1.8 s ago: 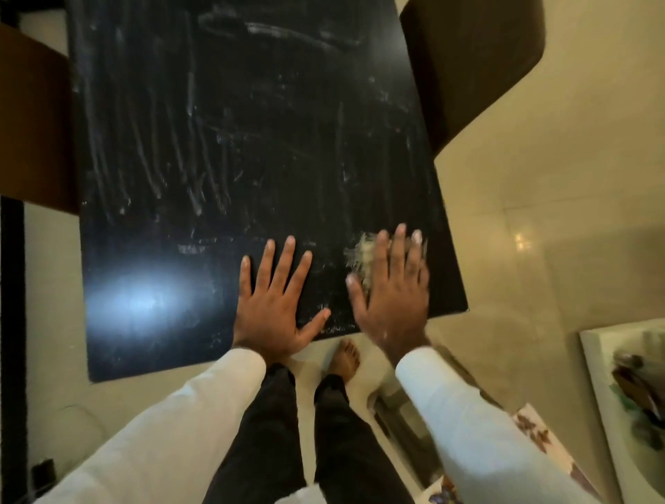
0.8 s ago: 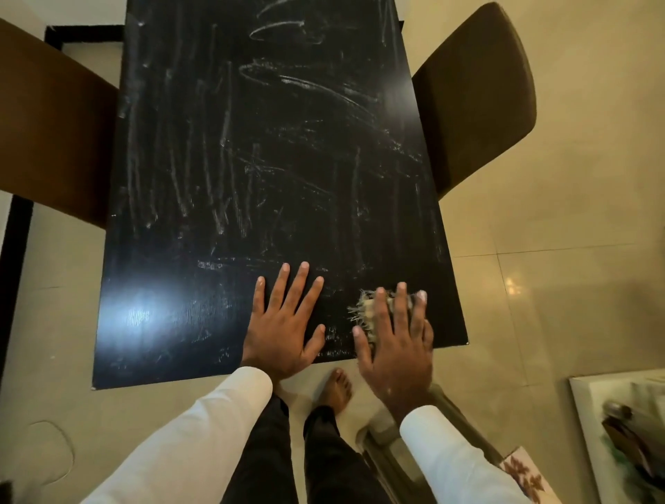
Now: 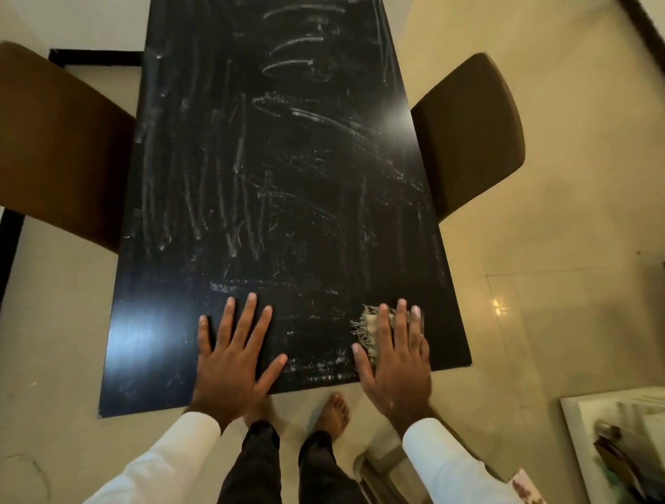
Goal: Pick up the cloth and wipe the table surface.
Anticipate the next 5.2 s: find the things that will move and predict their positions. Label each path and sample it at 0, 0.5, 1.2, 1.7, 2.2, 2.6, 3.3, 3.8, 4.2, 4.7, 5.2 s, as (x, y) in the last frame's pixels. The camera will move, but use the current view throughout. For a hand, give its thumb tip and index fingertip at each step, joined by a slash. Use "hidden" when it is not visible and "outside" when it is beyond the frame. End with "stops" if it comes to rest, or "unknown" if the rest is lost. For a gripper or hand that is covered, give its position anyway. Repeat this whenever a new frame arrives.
small frayed plaid cloth: (389, 336) (347, 324) (330, 338) (333, 304) (311, 346) (310, 338) (283, 347) (310, 344) (267, 354) (279, 368) (266, 356)
left hand: (282, 357)/(263, 309) (284, 359)/(265, 309) (281, 357)/(264, 308) (277, 352)/(263, 306) (262, 340)/(249, 303) (341, 362)/(325, 318) (308, 366)/(299, 323) (340, 363)/(329, 320) (295, 368)/(283, 329) (306, 386)/(297, 344) (294, 370)/(284, 328)
right hand: (357, 344)/(388, 306) (308, 337)/(339, 294) (296, 354)/(321, 309) (301, 311)/(329, 275) (292, 344)/(307, 302) (362, 321)/(379, 291) (361, 323)/(380, 289) (365, 323)/(381, 290) (366, 323)/(380, 290) (367, 324)/(380, 291) (339, 329)/(350, 294)

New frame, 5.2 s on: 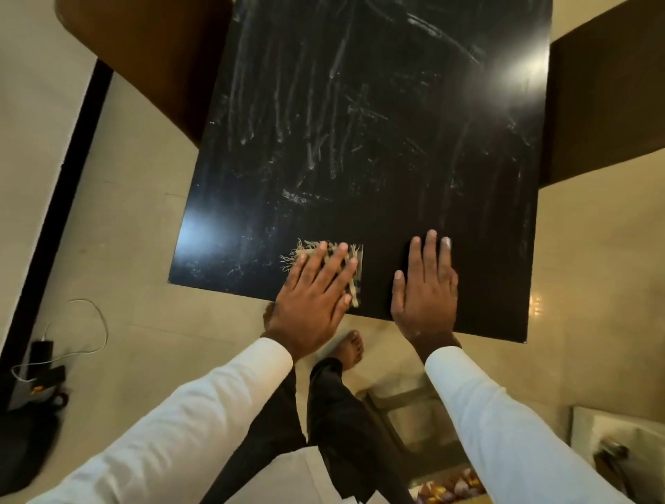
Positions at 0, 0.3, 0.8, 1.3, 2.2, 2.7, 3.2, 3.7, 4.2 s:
small frayed plaid cloth: (325, 273) (260, 250) (214, 256) (208, 258) (228, 210) (237, 240) (274, 206) (274, 215) (318, 184)
left hand: (349, 294)/(349, 252) (286, 269)/(282, 230) (235, 274)/(235, 237) (228, 280)/(228, 241) (253, 223)/(244, 187) (260, 261)/(260, 221) (300, 225)/(299, 184) (227, 214)/(208, 179) (227, 216)/(210, 181)
right hand: (401, 270)/(422, 238) (336, 248)/(356, 217) (334, 246)/(356, 216) (333, 247)/(355, 215) (334, 246)/(355, 215) (342, 250)/(359, 217) (341, 252)/(360, 217) (250, 231)/(268, 189) (295, 196)/(310, 160)

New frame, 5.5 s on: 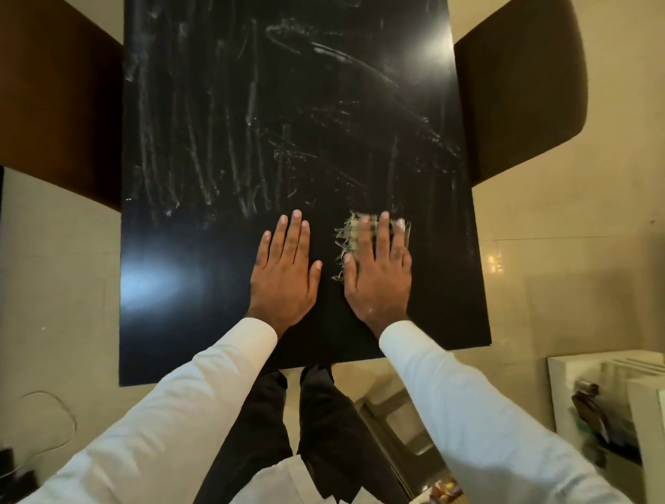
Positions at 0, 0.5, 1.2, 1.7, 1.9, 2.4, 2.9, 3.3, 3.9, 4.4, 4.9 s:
small frayed plaid cloth: (375, 245) (420, 228) (464, 249) (467, 225) (473, 251) (450, 196) (395, 214) (389, 236) (364, 218) (321, 191) (273, 195)
left hand: (317, 259)/(299, 218) (323, 254)/(303, 217) (327, 255)/(307, 218) (365, 251)/(351, 213) (365, 252)/(351, 213) (363, 253)/(351, 213) (314, 253)/(293, 213) (301, 252)/(283, 211) (271, 243)/(248, 204) (243, 239)/(220, 201) (229, 239)/(206, 200)
right hand: (351, 255)/(371, 218) (394, 235)/(417, 203) (439, 250)/(468, 223) (443, 227)/(470, 201) (446, 253)/(475, 228) (425, 200)/(452, 173) (371, 224)/(389, 189) (362, 245)/(388, 209) (340, 228)/(364, 194) (301, 202)/(320, 166) (258, 209)/(266, 168)

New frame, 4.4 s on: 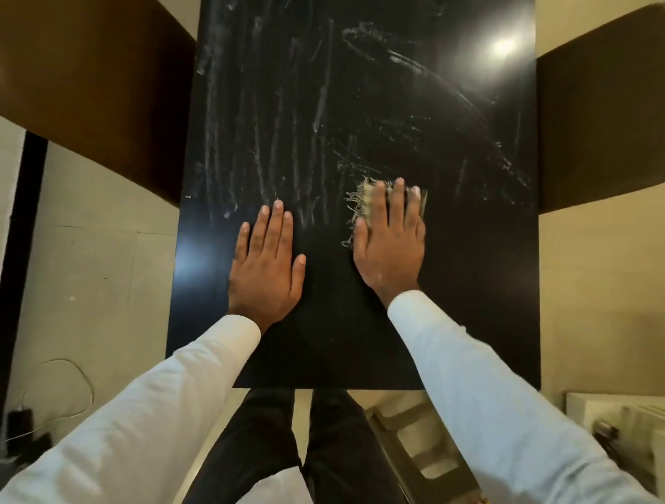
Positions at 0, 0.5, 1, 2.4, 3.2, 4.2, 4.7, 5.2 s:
small frayed plaid cloth: (389, 212) (339, 211) (297, 208) (286, 208) (227, 167) (221, 211) (270, 146) (245, 136)
left hand: (300, 252)/(282, 210) (286, 250)/(268, 207) (242, 243)/(223, 201) (260, 236)/(243, 191) (261, 172)/(236, 134) (245, 230)/(237, 185) (298, 156)/(286, 112) (274, 146)/(257, 106)
right hand: (364, 220)/(388, 184) (319, 222)/(332, 181) (277, 220)/(289, 179) (332, 215)/(348, 180) (352, 230)/(368, 197) stops

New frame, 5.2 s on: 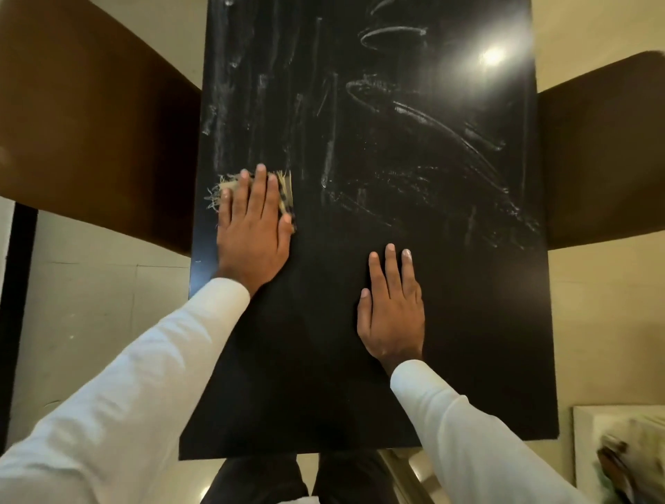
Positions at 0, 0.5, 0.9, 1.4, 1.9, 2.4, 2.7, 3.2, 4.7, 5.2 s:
small frayed plaid cloth: (256, 203) (321, 231) (327, 204) (354, 247) (420, 249) (409, 264) (479, 239) (490, 223) (462, 259) (448, 207)
left hand: (286, 211)/(267, 171) (348, 247)/(338, 204) (352, 217)/(341, 176) (378, 264)/(372, 221) (441, 267)/(438, 225) (367, 253)/(358, 214) (388, 250)/(376, 211) (430, 248)/(422, 208) (323, 240)/(310, 200) (319, 238)/(307, 197)
right hand: (368, 288)/(380, 252) (373, 285)/(405, 252) (385, 276)/(412, 245) (443, 267)/(467, 237) (454, 271)/(483, 239) (383, 272)/(392, 232) (455, 241)/(469, 207) (461, 226)/(482, 190) (436, 258)/(462, 227) (425, 205)/(453, 176)

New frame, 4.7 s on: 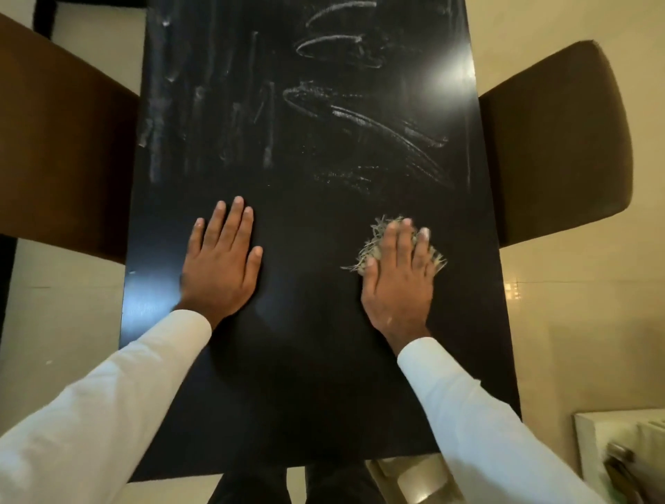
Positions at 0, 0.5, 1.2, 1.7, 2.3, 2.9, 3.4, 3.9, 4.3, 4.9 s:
small frayed plaid cloth: (400, 256) (384, 204) (316, 201) (287, 188) (211, 203) (146, 197) (162, 190) (245, 183) (234, 169) (276, 196)
left hand: (256, 244)/(243, 205) (252, 242)/(240, 202) (251, 243)/(239, 203) (186, 239)/(172, 202) (187, 237)/(167, 195) (176, 205)/(159, 167) (191, 200)/(176, 160) (271, 200)/(265, 159) (263, 181)/(252, 143) (237, 234)/(228, 192)
right hand: (374, 257)/(400, 223) (362, 203)/(389, 173) (293, 206)/(319, 173) (268, 194)/(289, 159) (253, 208)/(269, 169) (281, 215)/(298, 182) (281, 215)/(298, 182) (289, 212)/(321, 181) (290, 209)/(322, 180) (273, 224)/(299, 177)

